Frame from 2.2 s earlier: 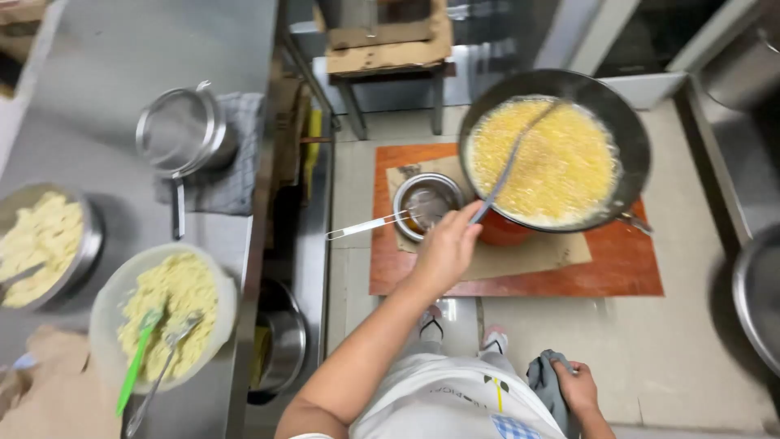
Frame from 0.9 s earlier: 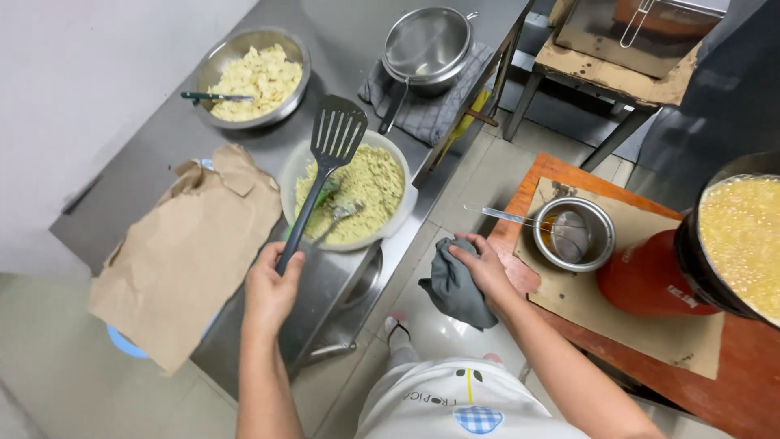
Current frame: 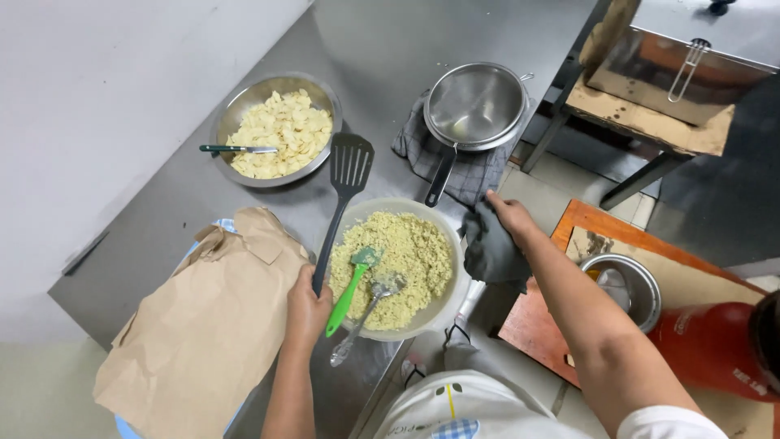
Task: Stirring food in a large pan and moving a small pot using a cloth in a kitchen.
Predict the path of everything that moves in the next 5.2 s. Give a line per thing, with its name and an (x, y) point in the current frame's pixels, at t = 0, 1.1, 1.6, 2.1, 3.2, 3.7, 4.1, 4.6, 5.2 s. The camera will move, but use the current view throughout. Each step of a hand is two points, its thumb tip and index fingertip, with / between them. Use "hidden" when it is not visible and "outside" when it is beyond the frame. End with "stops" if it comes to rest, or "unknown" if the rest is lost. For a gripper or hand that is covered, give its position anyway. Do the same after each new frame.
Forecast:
black slotted spatula: (341, 205) (312, 130) (322, 92) (364, 37) (375, 97) (346, 190) (348, 199) (364, 210) (347, 195)
plain gray cloth: (490, 246) (514, 225) (527, 222) (521, 226) (482, 271) (465, 327) (458, 376) (447, 311) (451, 301)
white plastic bowl of minced garlic: (392, 270) (369, 161) (374, 119) (399, 66) (447, 76) stops
large mesh strainer with black handle: (475, 105) (475, 105) (486, 117) (475, 121) (438, 162) (398, 224) (395, 217) (394, 226) (385, 221)
small steel pot: (477, 113) (477, 113) (488, 125) (478, 126) (443, 164) (402, 229) (393, 244) stops
gray checked towel: (453, 156) (469, 161) (474, 167) (463, 165) (450, 194) (405, 262) (401, 276) (404, 276) (409, 271)
left hand: (325, 288)/(323, 277) (332, 203)/(327, 197) (338, 162)/(334, 154) (375, 101)/(369, 94) (380, 161)/(373, 160) (368, 271)/(347, 262) (380, 277)/(364, 270) (374, 280)/(364, 276) (360, 274)/(350, 268)
right hand: (481, 188)/(495, 203) (495, 198)/(502, 175) (499, 202)/(498, 173) (490, 215)/(484, 184) (454, 256)/(442, 225) (430, 317)/(414, 284) (428, 355)/(426, 340) (421, 270)/(433, 263) (439, 260)/(444, 258)

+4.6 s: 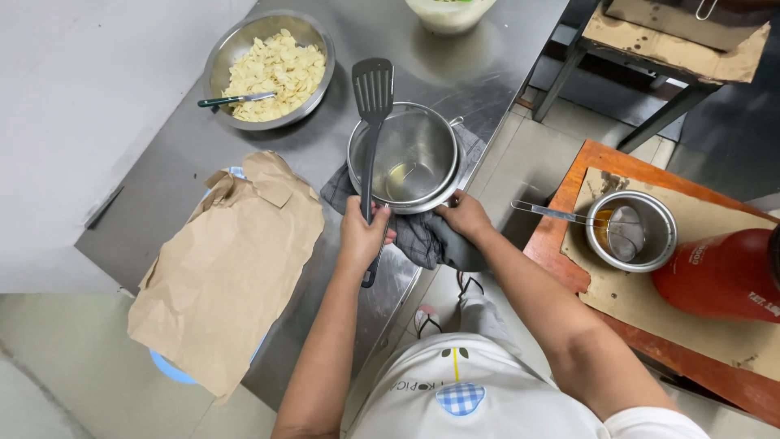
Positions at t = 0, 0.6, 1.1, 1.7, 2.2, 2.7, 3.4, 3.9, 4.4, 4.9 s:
black slotted spatula: (370, 138) (353, 123) (363, 141) (359, 163) (514, 196) (640, 274) (632, 260) (645, 259) (660, 272) (656, 243)
plain gray cloth: (458, 245) (462, 237) (465, 264) (528, 332) (549, 340) (608, 370) (578, 346) (582, 339) (592, 348) (595, 324)
large mesh strainer with black handle: (402, 152) (392, 148) (404, 161) (395, 168) (415, 182) (415, 182) (412, 82) outside outside (383, 152)
gray checked towel: (414, 210) (419, 207) (432, 195) stops
left hand: (384, 209)/(374, 206) (370, 203)/(360, 199) (390, 218)/(378, 211) (387, 236)/(370, 233) (500, 296)/(490, 286) (462, 272)/(435, 247) (402, 246)/(408, 242) (411, 89)/(403, 52) (409, 64)/(410, 46) (354, 251)/(361, 235)
right hand: (431, 204)/(443, 199) (449, 196)/(454, 195) (468, 214)/(467, 217) (573, 311)/(551, 306) (557, 306)/(558, 282) (590, 323)/(588, 319) (585, 306)/(576, 298) (592, 299)/(584, 286) (605, 308)/(598, 293) (599, 279)/(595, 273)

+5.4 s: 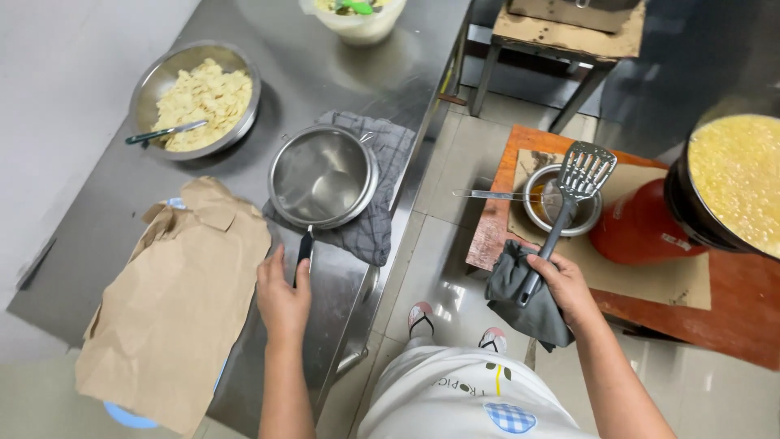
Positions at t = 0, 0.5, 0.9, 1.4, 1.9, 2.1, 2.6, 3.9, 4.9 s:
black slotted spatula: (563, 215) (592, 202) (636, 194) (745, 218) (760, 209) (768, 195) outside (745, 188) outside
plain gray cloth: (526, 295) (543, 296) (582, 303) (700, 361) (744, 362) (739, 365) (706, 405) (690, 432) outside
large mesh strainer with black handle: (319, 176) (324, 159) stops
left hand: (306, 261)/(281, 247) (517, 280)/(516, 257) (567, 252)/(573, 244) (670, 236)/(670, 228) (696, 220)/(697, 216) (704, 208)/(707, 204) (748, 173)/(747, 169) (684, 203)/(683, 200) (739, 213)/(744, 210)
right hand: (519, 254)/(521, 251) (530, 249)/(533, 243) (592, 255)/(596, 239) (749, 358)/(714, 351) outside/(769, 358) outside/(768, 364) (754, 413)/(739, 411) (734, 429)/outside outside

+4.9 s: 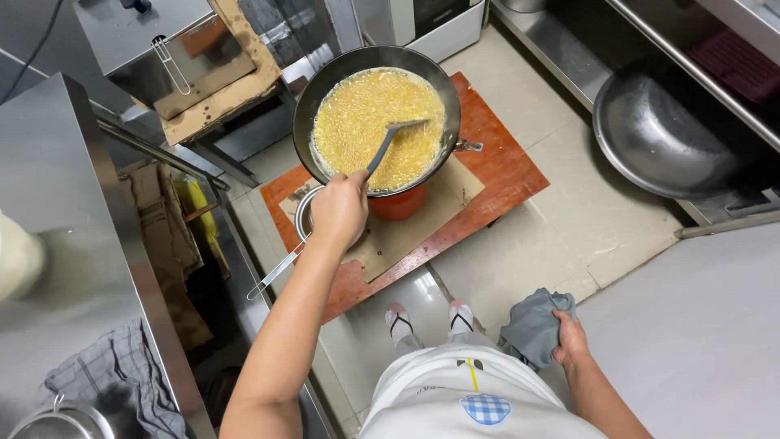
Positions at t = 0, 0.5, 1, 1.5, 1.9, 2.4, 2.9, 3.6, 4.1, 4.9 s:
black slotted spatula: (384, 144) (364, 109) (354, 157) (327, 161) (312, 159) (362, 192) (379, 175) (367, 170) (351, 190) (365, 125)
left hand: (361, 186)/(367, 177) (340, 164)/(350, 144) (323, 213)/(335, 195) (297, 206)/(301, 195) (292, 191)/(300, 187) (337, 202)/(351, 201) (340, 208)/(352, 204) (341, 223)/(344, 207) (314, 240)/(327, 222) (351, 174)/(353, 156)

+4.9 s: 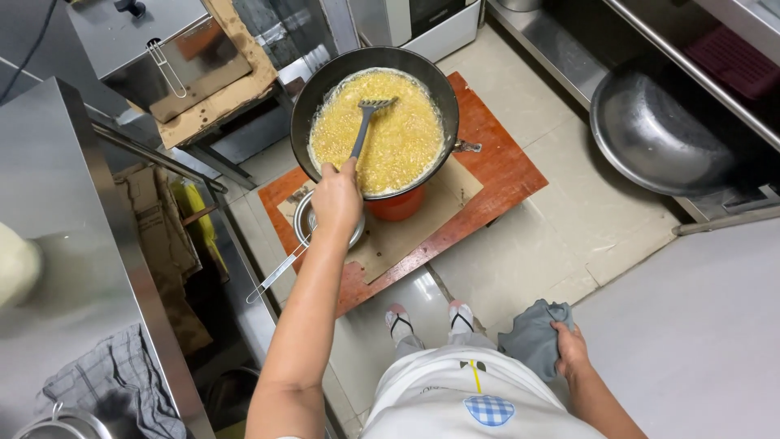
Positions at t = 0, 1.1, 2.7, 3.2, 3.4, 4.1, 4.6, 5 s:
black slotted spatula: (363, 127) (335, 190) (337, 146) (325, 177) (321, 193) (356, 174) (357, 134) (386, 146)
plain gray cloth: (535, 337) (528, 331) (532, 320) (519, 328) (519, 326) (525, 330) (532, 342) (530, 339)
left hand: (349, 177)/(351, 158) (302, 236)/(306, 221) (329, 176)/(334, 170) (309, 226)/(314, 216) (284, 243)/(305, 226) (320, 224)/(335, 205) (340, 184)/(346, 164) (375, 189)/(376, 177)
right hand: (553, 318)/(558, 318) (543, 310)/(548, 309) (550, 345)/(538, 303) (532, 307)/(537, 307) (533, 306)/(537, 305) (540, 312)/(547, 310) (550, 324)/(557, 323) (548, 323)/(553, 320)

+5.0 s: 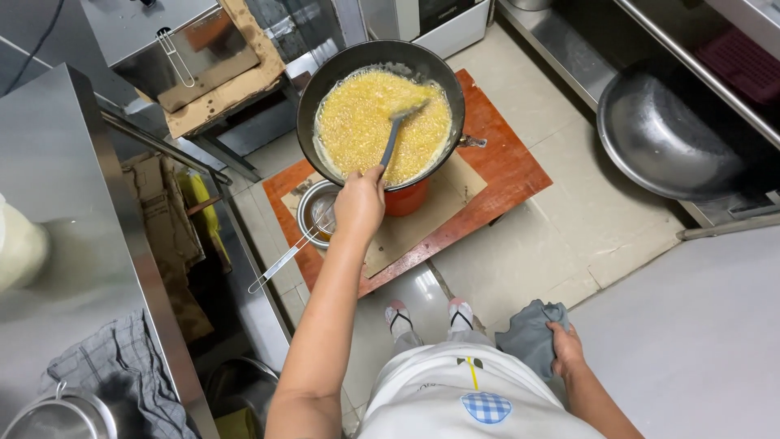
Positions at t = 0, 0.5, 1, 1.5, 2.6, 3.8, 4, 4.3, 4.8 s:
black slotted spatula: (392, 137) (378, 187) (356, 200) (377, 156) (343, 179) (371, 159) (376, 140) (376, 127) (374, 131)
plain gray cloth: (530, 335) (527, 335) (526, 334) (533, 341) (522, 328) (493, 178) (493, 178) (488, 179) (486, 177)
left hand: (380, 179)/(381, 168) (352, 228)/(356, 212) (328, 243)/(336, 229) (358, 198)/(360, 183) (319, 231)/(332, 213) (348, 204)/(355, 194) (356, 185)/(363, 175) (360, 171)/(365, 161) (358, 178)/(364, 170)
right hand: (549, 319)/(554, 318) (545, 316)/(551, 315) (544, 316)/(551, 314) (551, 324)/(558, 322) (531, 303)/(542, 301) (482, 137)/(490, 122) (476, 144)/(483, 130) stops

